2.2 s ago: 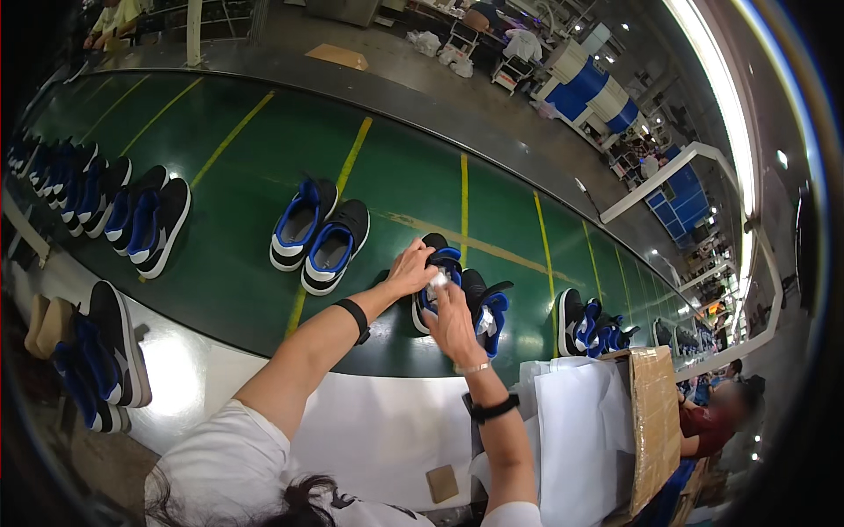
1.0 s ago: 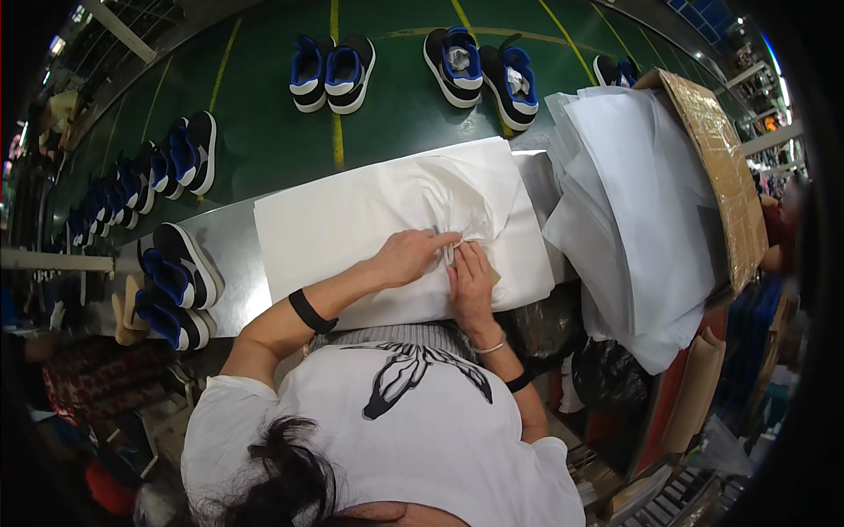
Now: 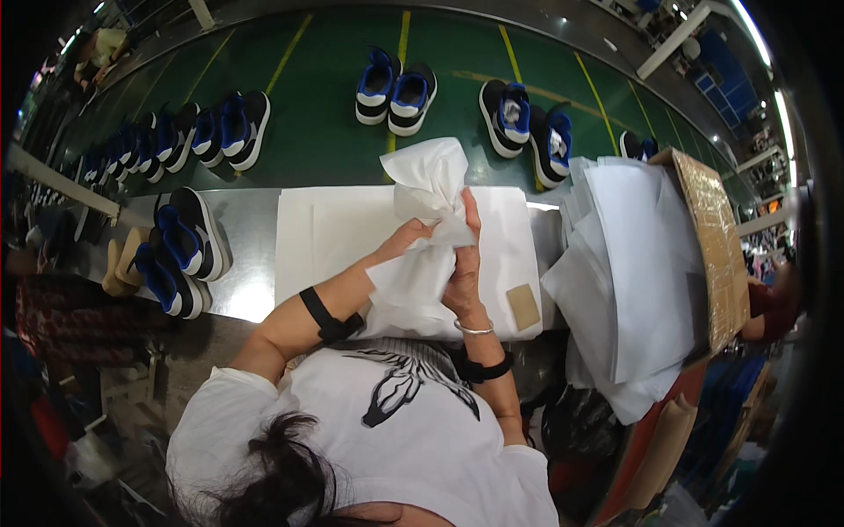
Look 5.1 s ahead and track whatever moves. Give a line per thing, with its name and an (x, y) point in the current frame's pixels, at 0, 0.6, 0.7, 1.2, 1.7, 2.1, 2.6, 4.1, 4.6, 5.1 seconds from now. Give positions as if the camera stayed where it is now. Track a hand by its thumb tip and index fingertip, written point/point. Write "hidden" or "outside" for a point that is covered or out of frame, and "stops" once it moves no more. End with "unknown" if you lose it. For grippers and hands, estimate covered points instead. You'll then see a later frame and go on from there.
tan rubber block: (522, 306) (522, 306) (522, 306) (522, 306) (522, 306) (522, 306) (522, 306) hidden hidden (435, 293)
black and blue sneaker: (411, 99) (411, 99) (411, 99) (411, 99) (411, 99) (447, 113) (440, 121) (453, 114) stops
white stuffing paper: (425, 231) (476, 151) (489, 154) (473, 145) (466, 152) (487, 135) (450, 126) (460, 112) stops
left hand: (441, 226)/(456, 224) (464, 155)/(463, 136) (483, 151)/(476, 134) (499, 166)/(490, 146) (437, 114)/(422, 116) (459, 134)/(455, 119) (443, 112)/(439, 105) (404, 287)/(438, 264) (422, 286)/(409, 275) (402, 254)/(394, 248)
right hand: (423, 251)/(441, 211) (473, 192)/(478, 180) (480, 187)/(493, 172) (439, 209)/(466, 165) (472, 186)/(491, 156) (499, 166)/(504, 135) (455, 140)/(455, 125) (473, 298)/(489, 285) (400, 310)/(398, 301) (447, 286)/(439, 281)

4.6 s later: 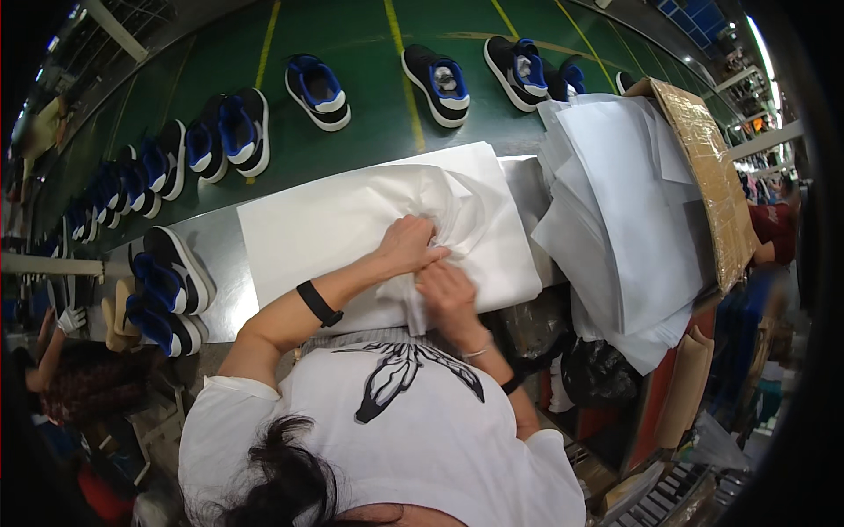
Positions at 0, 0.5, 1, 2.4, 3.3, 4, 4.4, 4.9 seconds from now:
tan rubber block: hidden (457, 258) hidden hidden (403, 242) stops
black and blue sneaker: (318, 92) (318, 92) (318, 92) (318, 92) (358, 83) (368, 88) stops
white stuffing paper: (422, 231) (414, 230) (389, 189) (354, 176) (377, 62) (372, 79) stops
left hand: (442, 252)/(425, 244) (415, 225)/(404, 221) (401, 192)/(419, 174) (386, 179)/(340, 94) (365, 56)/(355, 55) (368, 64)/(363, 61) (372, 65)/(366, 59) (365, 73)/(360, 65)
right hand: (428, 282)/(424, 274) (470, 248)/(460, 244) (413, 208)/(417, 185) (352, 220)/(354, 184) (375, 79)/(374, 74) (372, 85)/(373, 75) (385, 99)/(374, 80) (373, 128)/(370, 97)

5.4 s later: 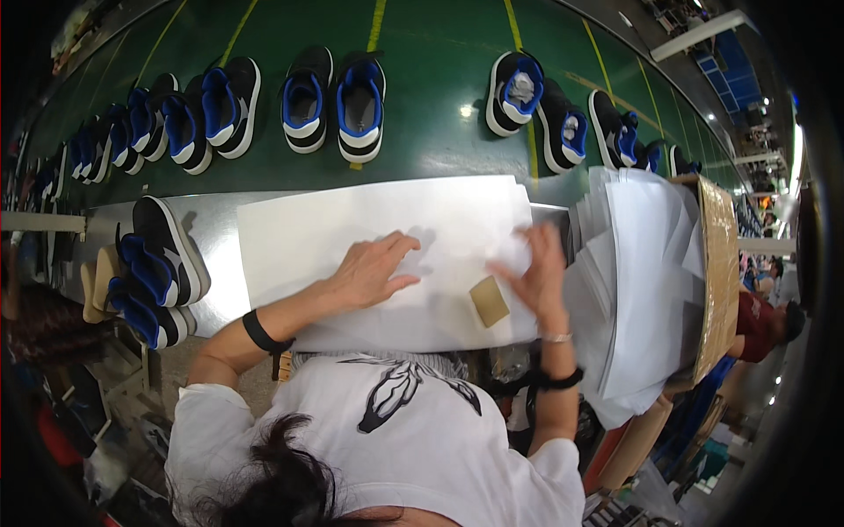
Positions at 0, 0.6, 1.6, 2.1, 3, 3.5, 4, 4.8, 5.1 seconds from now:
tan rubber block: (489, 302) (521, 305) (468, 300) (460, 289) (484, 294) stops
black and blue sneaker: (360, 107) (360, 107) (360, 107) (360, 107) (360, 107) hidden hidden (398, 122) (406, 121)
white stuffing paper: (396, 263) (427, 271) (390, 260) (394, 269) (518, 173) (376, 143) (367, 213) (408, 137) (406, 114)
left hand: (410, 278)/(417, 248) (408, 299)/(422, 279) (383, 257)/(380, 232) (388, 264)/(386, 236) (262, 205)/(254, 174) (410, 178)/(384, 126) (409, 219)/(324, 110) (402, 90)/(399, 74) (402, 85)/(402, 77)
right hand: (493, 263)/(520, 233) (486, 302)/(487, 301) (488, 282)/(484, 283) (470, 272)/(465, 280) (529, 212)/(557, 212) (447, 258)/(483, 222) (348, 295)/(379, 201) (433, 170)/(435, 133) (402, 135)/(413, 98)

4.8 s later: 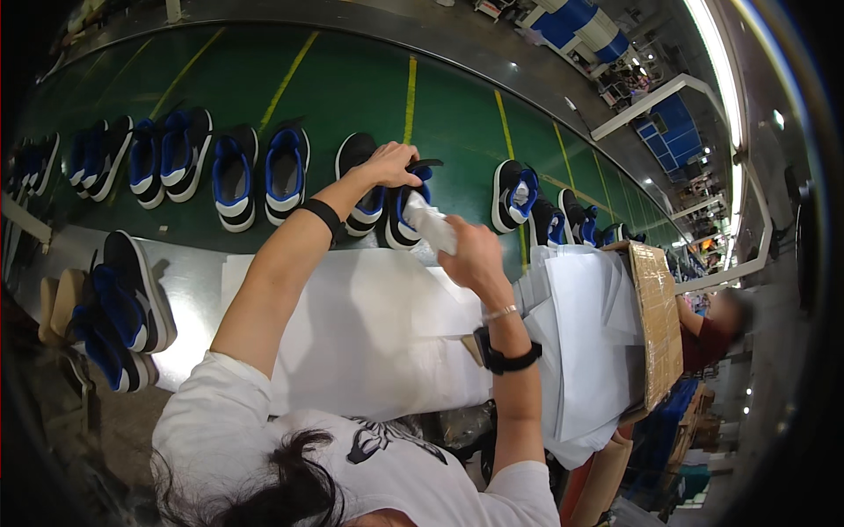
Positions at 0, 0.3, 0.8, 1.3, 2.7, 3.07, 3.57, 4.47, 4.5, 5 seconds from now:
tan rubber block: (472, 348) (472, 348) (472, 348) (472, 348) (436, 369) (430, 364) (408, 371) stops
black and blue sneaker: (407, 208) (414, 209) (412, 207) (461, 208) stops
white stuffing paper: (430, 224) (419, 204) (413, 208) (465, 212) stops
white stuffing paper: hidden hidden hidden (373, 328) (367, 352) (358, 345) (327, 332) (414, 286) (420, 285) (402, 296)
left hand: (416, 181)/(412, 166) (416, 177)/(413, 169) (411, 181)/(412, 171) (410, 203)/(417, 179) (388, 347)/(381, 332) (355, 328)/(357, 320) (310, 262)/(324, 251) (411, 270)/(414, 240) (419, 287)/(425, 256) (434, 262)/(414, 210)
right hand: (445, 251)/(448, 223) (413, 220)/(422, 190) (410, 233)/(410, 211) (464, 289)/(476, 272) (431, 378)/(433, 373) (424, 360)/(427, 351) (348, 344)/(380, 305) (385, 327)/(454, 298) (372, 325)/(443, 290) (380, 336)/(389, 276)

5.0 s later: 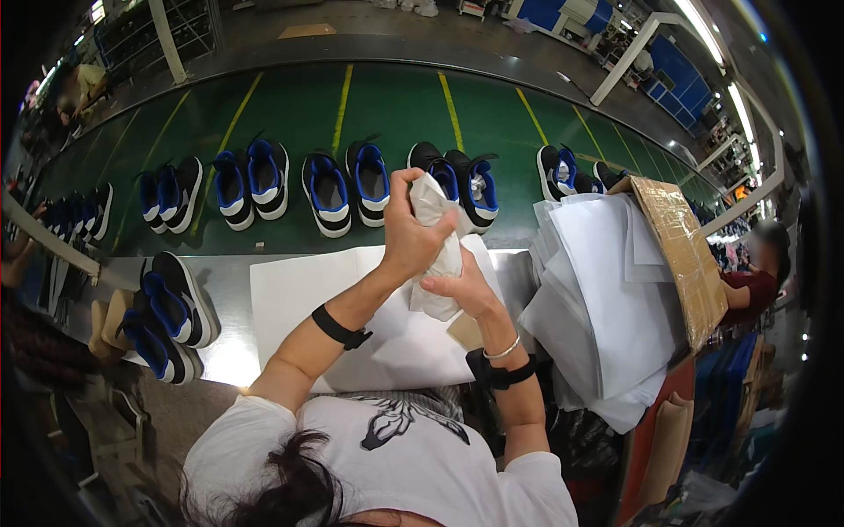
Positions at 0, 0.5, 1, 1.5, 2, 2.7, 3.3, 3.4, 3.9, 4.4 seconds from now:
tan rubber block: (466, 331) (466, 331) (466, 331) (466, 331) (466, 331) (461, 328) hidden hidden hidden (447, 339)
black and blue sneaker: (429, 166) (435, 182) (433, 180) (432, 181) (438, 182) (445, 176) stops
white stuffing paper: (437, 244) (463, 189) (442, 180) stops
white stuffing paper: hidden (418, 294) (418, 294) (418, 294) (418, 294) (396, 309) (390, 315) (387, 319) (368, 325) (359, 321)
left hand: (457, 212)/(431, 173) (440, 182)/(437, 175) (441, 173)/(439, 168) (440, 178)/(443, 169) (451, 176)/(450, 169) (393, 347)/(415, 307) (407, 330)/(388, 315) (399, 324)/(384, 315) (362, 291)/(367, 290) (355, 304)/(358, 272)
right hand: (425, 283)/(426, 238) (477, 223)/(477, 193) (446, 192)/(447, 180) (443, 201)/(441, 183) (442, 226)/(443, 193) (455, 338)/(470, 322) (390, 358)/(390, 342) (400, 359)/(396, 343) (426, 333)/(426, 321) (452, 331)/(452, 322)

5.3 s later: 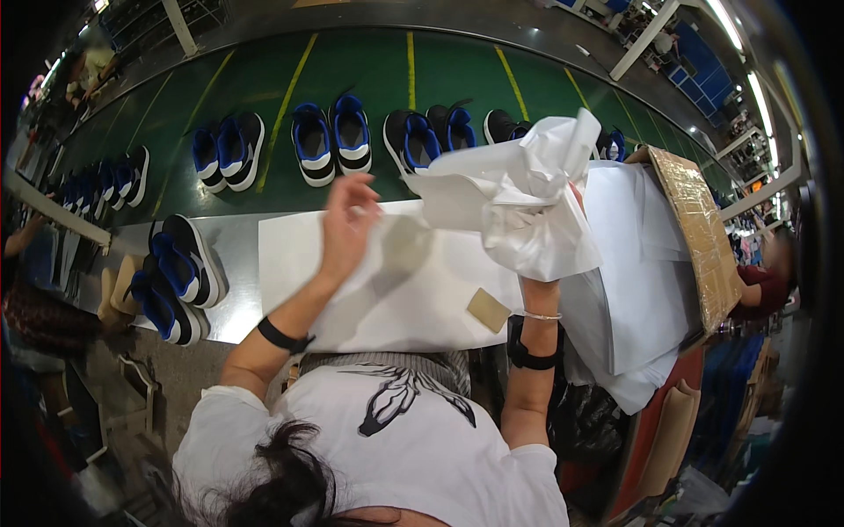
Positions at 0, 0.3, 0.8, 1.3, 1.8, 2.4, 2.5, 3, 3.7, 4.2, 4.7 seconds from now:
tan rubber block: (488, 310) (488, 310) (488, 310) (488, 310) (488, 310) (488, 310) (488, 310) (488, 310) (488, 310) (488, 310) (378, 310)
black and blue sneaker: (452, 132) (452, 132) (452, 132) (452, 132) (452, 132) (452, 132) (472, 146) (470, 144) (472, 141) (411, 137) (415, 145)
white stuffing paper: (521, 198) (473, 201) (472, 184) (465, 230) (456, 230) (504, 163) (497, 153) (478, 146) (444, 141) (419, 138) (419, 138)
white stuffing paper: hidden hidden hidden hidden hidden hidden hidden hidden hidden (354, 261) (373, 272)
left hand: (378, 210)/(370, 176) (461, 200)/(446, 163) (468, 208)/(466, 185) (467, 220)/(454, 176) (470, 227)/(448, 187) (464, 110)/(458, 108) (469, 114)/(461, 106) (474, 127)/(471, 122) (478, 138)/(478, 127) (376, 211)/(376, 188) (369, 301)/(403, 281)
right hand: (498, 247)/(517, 228) (474, 227)/(495, 202) (483, 227)/(503, 207) (452, 244)/(499, 203) (420, 283)/(440, 215) (492, 188)/(522, 165) (494, 178)/(513, 156) (482, 162)/(482, 144) (477, 174)/(481, 156) (414, 175)/(424, 159) (376, 325)/(393, 302)

